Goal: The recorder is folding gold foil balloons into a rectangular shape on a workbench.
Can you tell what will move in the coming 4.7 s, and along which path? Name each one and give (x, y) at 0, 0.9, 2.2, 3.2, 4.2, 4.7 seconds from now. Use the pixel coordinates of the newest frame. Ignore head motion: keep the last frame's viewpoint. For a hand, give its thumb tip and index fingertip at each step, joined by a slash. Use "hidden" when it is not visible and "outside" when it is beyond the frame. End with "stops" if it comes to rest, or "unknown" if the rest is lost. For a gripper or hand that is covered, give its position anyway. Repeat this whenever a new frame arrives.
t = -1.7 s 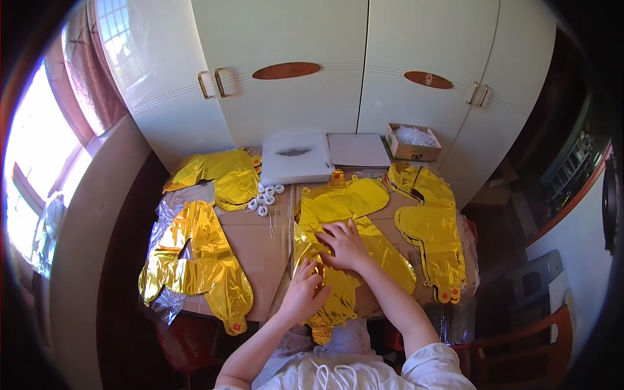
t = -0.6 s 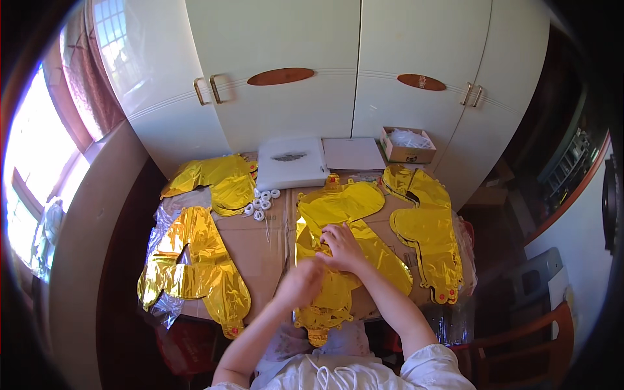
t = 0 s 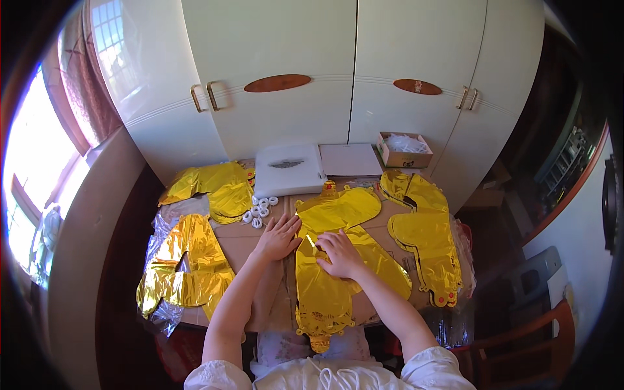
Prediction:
left hand: (300, 240)/(298, 220) (306, 258)/(303, 222) (288, 270)/(285, 250) (288, 317)/(288, 300) (291, 315)/(291, 301) (297, 327)/(298, 317)
right hand: (319, 260)/(317, 242) (316, 270)/(315, 250) (347, 321)/(353, 301) (341, 318)/(342, 298) (337, 290)/(343, 277) (335, 283)/(343, 282)

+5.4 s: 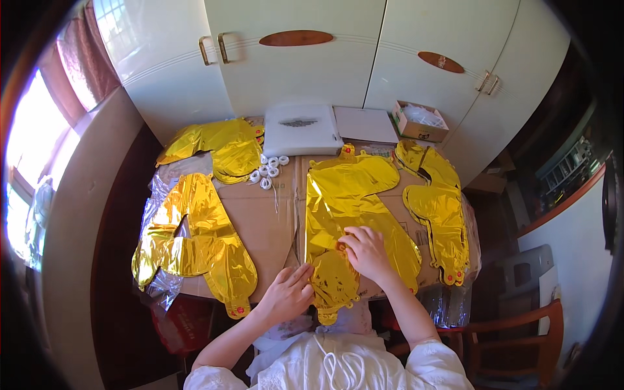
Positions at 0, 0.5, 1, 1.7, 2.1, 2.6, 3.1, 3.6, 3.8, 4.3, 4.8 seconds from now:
left hand: (311, 296)/(305, 290) (311, 296)/(305, 290) (304, 229)/(306, 207) (310, 211)/(309, 172) (305, 221)/(308, 173) stops
right hand: (349, 249)/(344, 239) (320, 249)/(316, 229) (322, 249)/(317, 231) (323, 251)/(318, 232) (321, 256)/(318, 233) (318, 269)/(306, 255) (326, 293)/(310, 282) (309, 265)/(297, 245) (315, 287)/(300, 269) (318, 253)/(312, 229) (330, 282)/(326, 253)

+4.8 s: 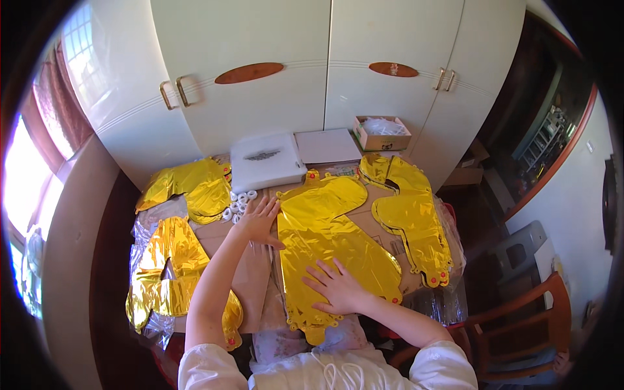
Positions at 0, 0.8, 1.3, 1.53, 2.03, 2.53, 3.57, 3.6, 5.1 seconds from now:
left hand: (283, 245)/(276, 200) (304, 232)/(285, 203) unknown
right hand: (314, 305)/(305, 277) (327, 258)/(329, 236) (351, 192)/(363, 180) (347, 184)/(350, 181) (328, 202)/(328, 199) (329, 193)/(350, 177) (315, 210)/(308, 192) (313, 211)/(304, 195) (366, 252)/(373, 247)

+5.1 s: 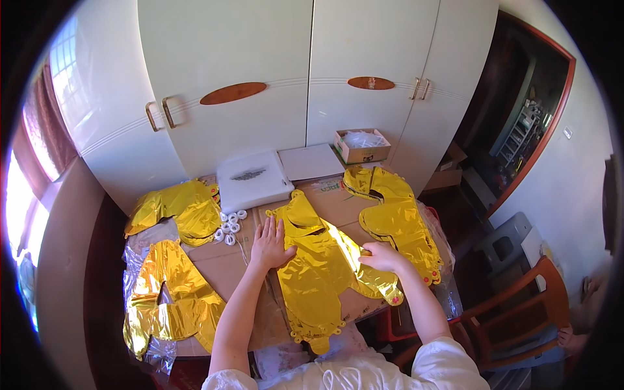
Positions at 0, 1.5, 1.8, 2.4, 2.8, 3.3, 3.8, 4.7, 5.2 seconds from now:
right hand: (359, 260)/(365, 255) (312, 244)/(317, 222) (307, 248)/(312, 224) (305, 249)/(308, 227) (302, 256)/(308, 228) stops

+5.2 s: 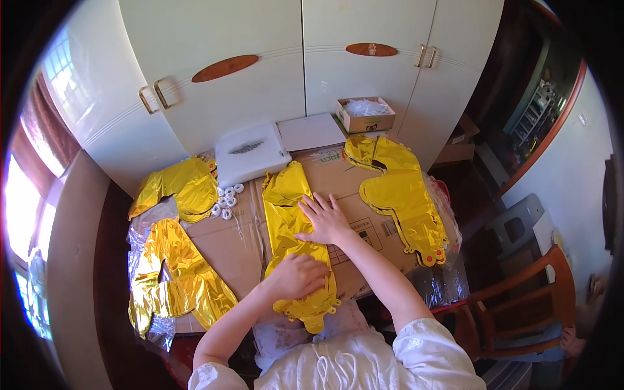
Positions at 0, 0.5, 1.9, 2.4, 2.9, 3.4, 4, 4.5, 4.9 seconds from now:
left hand: (322, 285)/(329, 269) (317, 281)/(328, 265) (308, 204)/(309, 193) (306, 204)/(308, 189) (306, 204)/(308, 188) (306, 205)/(308, 188) (313, 207)/(312, 190) (314, 201)/(315, 188) (306, 195)/(303, 179)
right hand: (298, 236)/(302, 201) (301, 227)/(303, 199) (319, 245)/(311, 210) (325, 258)/(314, 217) (334, 278)/(321, 237) (328, 266)/(322, 251) (320, 250)/(318, 231) (324, 247)/(323, 236) (323, 254)/(323, 235)

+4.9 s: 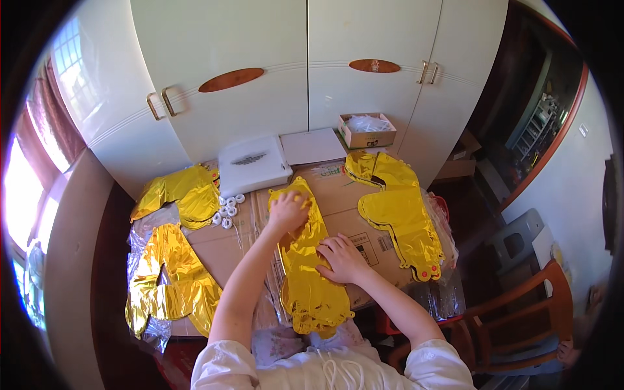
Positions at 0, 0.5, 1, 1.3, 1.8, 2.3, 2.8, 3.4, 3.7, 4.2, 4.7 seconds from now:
left hand: (306, 208)/(304, 193) (268, 211)/(265, 207) (270, 207)/(268, 207) (272, 204)/(267, 198) (310, 197)/(309, 192) (304, 192)/(303, 182) (273, 214)/(260, 211) (277, 210)/(271, 209) (278, 208)/(271, 206) (319, 213)/(317, 210) (311, 210)/(314, 199)
right hand: (320, 267)/(321, 248) (320, 266)/(320, 246) (304, 214)/(314, 194) (302, 218)/(310, 198) (301, 218)/(308, 198) (301, 219)/(309, 198) (318, 212)/(323, 199) (306, 235)/(318, 212) (305, 237)/(316, 213) (305, 238)/(316, 214) (308, 249)/(317, 224)

